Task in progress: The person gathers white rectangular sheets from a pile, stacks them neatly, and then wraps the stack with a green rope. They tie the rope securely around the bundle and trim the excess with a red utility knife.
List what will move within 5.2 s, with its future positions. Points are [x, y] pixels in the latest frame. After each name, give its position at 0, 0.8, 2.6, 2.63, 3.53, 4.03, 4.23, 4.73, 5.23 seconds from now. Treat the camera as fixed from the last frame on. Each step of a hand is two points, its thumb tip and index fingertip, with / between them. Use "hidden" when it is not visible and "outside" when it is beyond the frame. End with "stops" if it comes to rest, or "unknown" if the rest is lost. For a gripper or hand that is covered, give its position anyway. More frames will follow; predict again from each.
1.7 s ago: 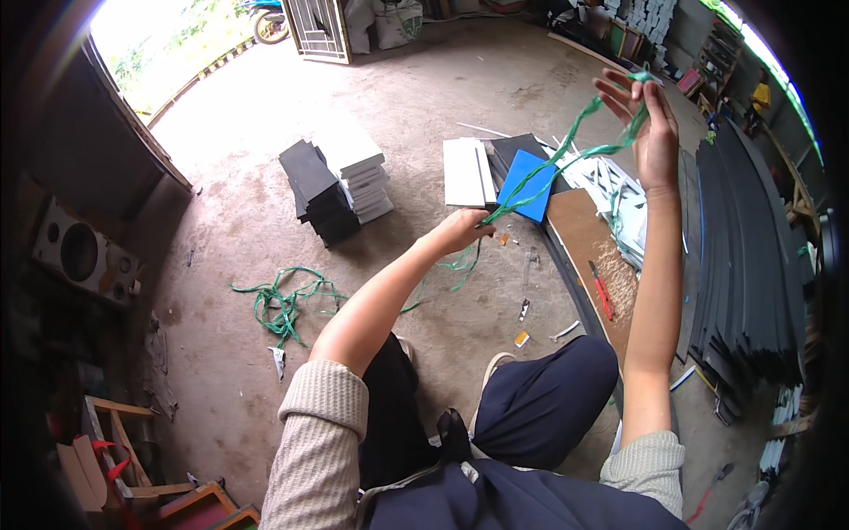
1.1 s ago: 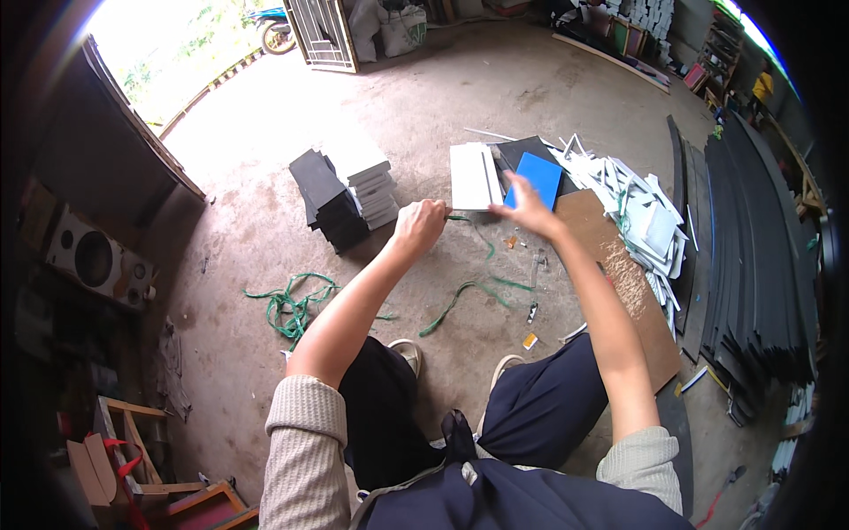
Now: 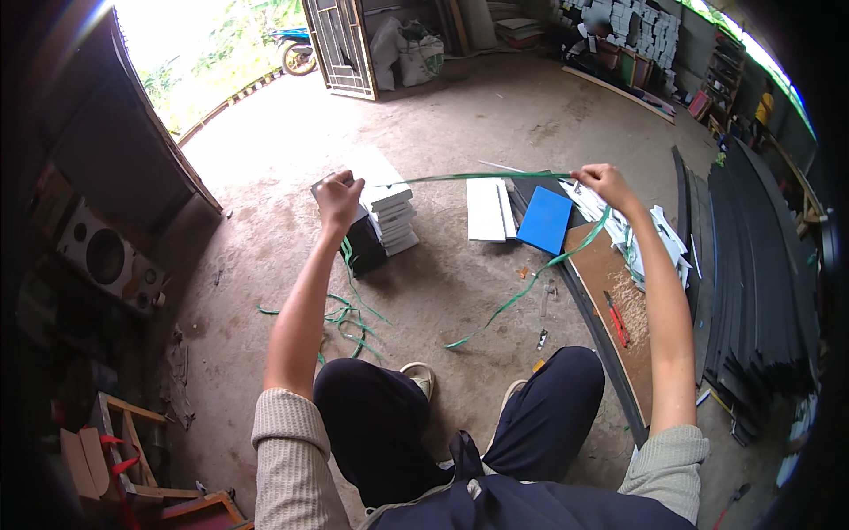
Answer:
green rope: [484, 175] [486, 319] [486, 319] [486, 319] [486, 319] [486, 319] [535, 302] [540, 310] [529, 291]
stack of white sheets: [490, 209] [490, 209] [470, 219] [469, 218] [480, 262] [467, 303] [468, 303] [471, 293] [465, 279]
left hand: [357, 178]/[352, 187] [425, 293]/[414, 285] [456, 239]/[444, 239] [459, 237]/[447, 235] [471, 277]/[461, 273] [449, 314]/[444, 303] [435, 318]/[435, 302] [444, 307]/[444, 299] [440, 284]/[438, 280]
right hand: [573, 173]/[584, 185] [539, 288]/[549, 277] [480, 239]/[494, 225] [482, 242]/[495, 227] [488, 266]/[501, 265] [488, 307]/[497, 297] [501, 315]/[501, 302] [500, 298]/[503, 297] [496, 289]/[500, 288]

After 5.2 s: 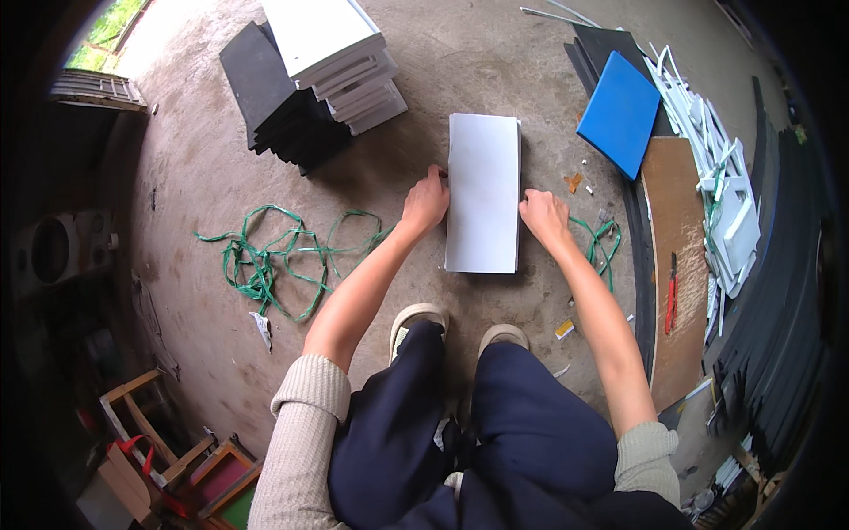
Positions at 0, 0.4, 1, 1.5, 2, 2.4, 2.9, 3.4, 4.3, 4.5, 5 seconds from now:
green rope: [578, 224] [409, 226] stops
stack of white sheets: [483, 193] [456, 201] [456, 201] [456, 201] [456, 201] [456, 201] [481, 206] stops
batch of white sheets: [318, 29] [318, 29] [312, 12] [354, 13] [509, 158] [503, 188] [486, 196] stops
batch of marbled white sheets: hidden hidden hidden hidden [325, 32] [325, 32] [325, 32] [325, 32] [313, 33] [310, 38] [422, 13]
left hand: [441, 187]/[437, 176] [286, 94]/[286, 85] [289, 49]/[293, 46] [350, 74]/[322, 57] [436, 180]/[426, 156] [471, 206]/[449, 174] [479, 226]/[446, 189] [331, 120]/[308, 114] [322, 66]/[318, 80] [323, 70]/[315, 78] [359, 85]/[329, 80]
right hand: [529, 204]/[534, 201] [416, 36]/[429, 37] [359, 10]/[385, 13] [385, 5]/[415, 10] [511, 206]/[547, 179] [520, 223]/[533, 208] [499, 239]/[525, 214] [445, 110]/[462, 86] [381, 36]/[389, 49] [364, 38]/[388, 51] [445, 35]/[465, 41]

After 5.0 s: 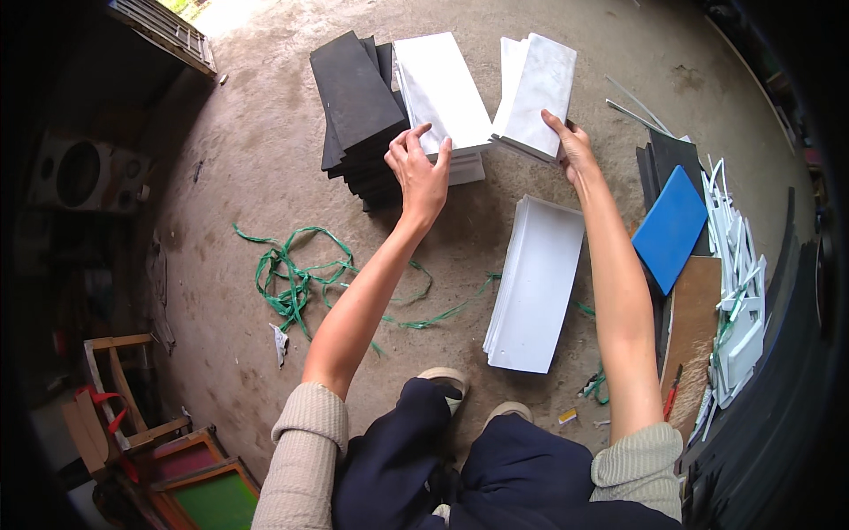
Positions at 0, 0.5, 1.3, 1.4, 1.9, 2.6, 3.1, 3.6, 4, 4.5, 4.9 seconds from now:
batch of marbled white sheets: [536, 95] [545, 133] stops
white sheet with gray streaks: [442, 90] [444, 94] [531, 227] [549, 276] [541, 285] [544, 285] [538, 288] [538, 288] [538, 288] [538, 288] hidden
white sheet with gray streaks: hidden hidden [439, 96] [439, 96] [439, 96] [439, 96] [439, 96] [467, 99] [515, 69] [479, 94] [554, 262]
left hand: [452, 145]/[421, 128] [424, 155]/[413, 143] [514, 257]/[502, 221] [523, 295]/[515, 261] [519, 296]/[503, 261] [525, 303]/[508, 259] [443, 178]/[415, 153] [446, 181]/[418, 157] [433, 175]/[414, 157] [445, 168]/[428, 150] [531, 277]/[513, 233]
right hand: [541, 116]/[551, 123] [527, 135]/[546, 134] [567, 282]/[573, 263] [572, 303]/[583, 282] [560, 314]/[573, 296] [543, 310]/[570, 280] [494, 145]/[499, 137] [515, 130]/[513, 133] [545, 117]/[541, 117] [526, 150]/[524, 148] [583, 279]/[592, 254]

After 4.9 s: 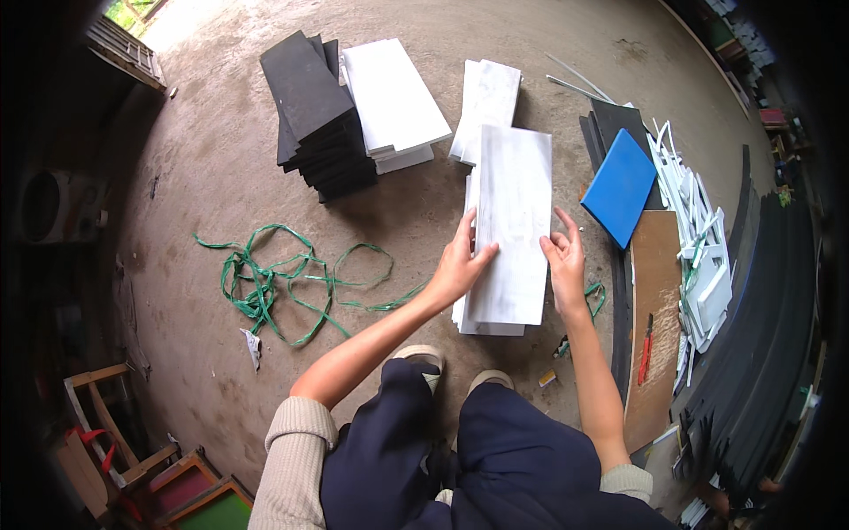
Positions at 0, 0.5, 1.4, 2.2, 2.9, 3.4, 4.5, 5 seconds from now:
white sheet with gray streaks: [511, 225] [500, 249] [500, 260] stops
batch of white sheets: [394, 97] [394, 97] [385, 94] [392, 93] [499, 89] [500, 97] stops
batch of grayish white sheets: hidden hidden hidden [377, 105] [377, 105] [377, 105] [387, 103] [460, 128]
left hand: [490, 243]/[468, 204] [481, 272]/[467, 235] [396, 153]/[365, 151] [383, 152]/[378, 149] [395, 158]/[384, 153] [391, 165]/[365, 164] [383, 159]/[374, 161] [422, 156]/[420, 140]
right hand: [541, 239]/[547, 216] [524, 269]/[539, 247] [409, 121]/[428, 108] [409, 118]/[425, 128] [509, 111]/[506, 116] [458, 114]/[479, 98] [409, 128]/[411, 137] [500, 195]/[498, 180]

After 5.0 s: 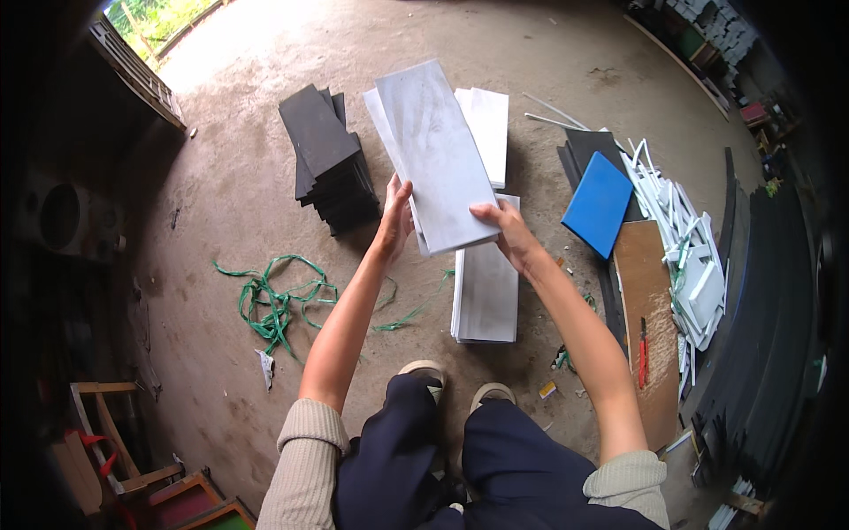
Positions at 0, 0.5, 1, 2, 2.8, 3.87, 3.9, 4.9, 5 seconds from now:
batch of grayish white sheets: [434, 159] [481, 213] [379, 268] [386, 271] [471, 245] [519, 255] [518, 256] [489, 253] [492, 252]
left hand: [406, 185]/[406, 175] [482, 226]/[409, 188] [386, 266]/[344, 247] [381, 279]/[365, 263] [428, 235]/[414, 213] [439, 233]/[410, 224] [438, 236]/[411, 228] [481, 248]/[447, 229] [483, 248]/[448, 229]
right hand: [471, 209]/[472, 201] [511, 249]/[527, 200] [395, 274]/[407, 251] [393, 290]/[419, 266] [503, 244]/[520, 191] [520, 239]/[573, 200] [511, 247]/[563, 205] [502, 246]/[504, 236] [502, 246]/[513, 234]

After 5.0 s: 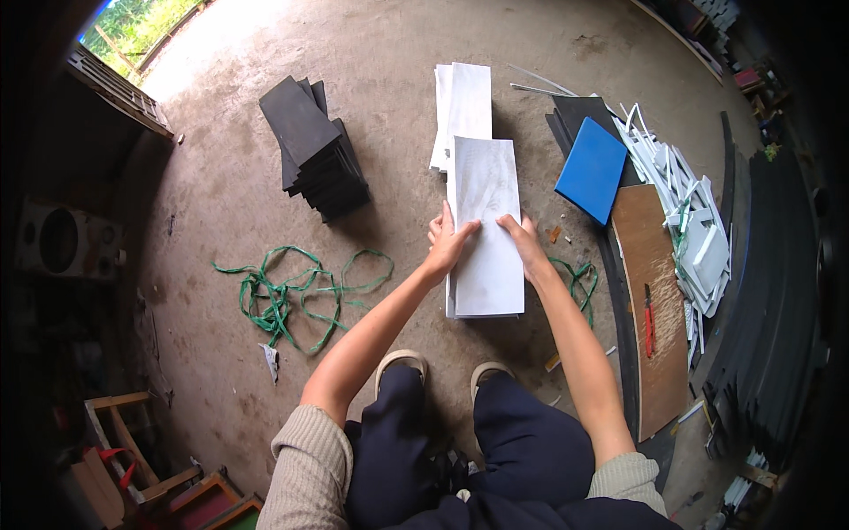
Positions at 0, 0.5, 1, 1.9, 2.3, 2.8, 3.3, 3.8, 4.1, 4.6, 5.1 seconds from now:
stack of white sheets: [483, 249] [488, 236] [503, 244] [470, 274] [470, 254] [482, 237] [486, 199] [479, 218] [483, 219] [484, 220] [473, 222]
batch of grayish white sheets: [487, 225] [488, 224] [510, 228] hidden hidden hidden hidden hidden hidden hidden hidden
left hand: [478, 222]/[442, 206] [427, 237]/[431, 243] [457, 233]/[452, 246] [464, 274]/[428, 240] [465, 277]/[422, 233] [455, 291]/[417, 253] [458, 261]/[417, 217] [458, 270]/[416, 224] [457, 270]/[416, 224] [456, 270]/[420, 224] [449, 269]/[405, 219]
right hand: [498, 219]/[509, 207] [474, 225]/[486, 192] [496, 229]/[507, 197] [508, 277]/[520, 256] [517, 276]/[543, 242] [512, 294]/[531, 265] [520, 272]/[556, 224] [568, 241]/[547, 238] [580, 226]/[548, 233] [545, 231]/[558, 220] [559, 269]/[547, 249]

